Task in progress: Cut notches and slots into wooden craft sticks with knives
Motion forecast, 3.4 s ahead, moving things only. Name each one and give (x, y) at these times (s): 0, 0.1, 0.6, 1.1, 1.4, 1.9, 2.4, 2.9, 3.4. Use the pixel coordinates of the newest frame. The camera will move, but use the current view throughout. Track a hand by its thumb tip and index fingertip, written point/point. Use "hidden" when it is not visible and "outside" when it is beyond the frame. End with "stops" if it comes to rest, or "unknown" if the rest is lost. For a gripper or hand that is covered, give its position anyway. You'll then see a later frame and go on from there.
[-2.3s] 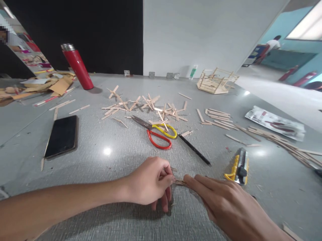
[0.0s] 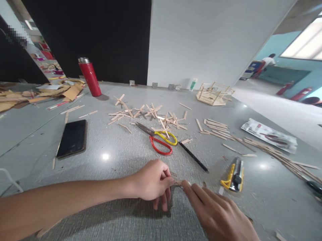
left hand: (181, 180)/(172, 186) (180, 181)/(171, 187) (179, 180)/(172, 185) (180, 183)/(174, 190) (177, 186)/(173, 188) (176, 179)/(174, 184) (174, 179)/(172, 182) stops
right hand: (210, 203)/(184, 186) (208, 201)/(184, 186) (203, 195)/(181, 185) (204, 192)/(182, 186) (209, 199)/(182, 188) (211, 201)/(186, 183) (208, 197)/(183, 184) (204, 201)/(184, 185) (203, 198)/(180, 183)

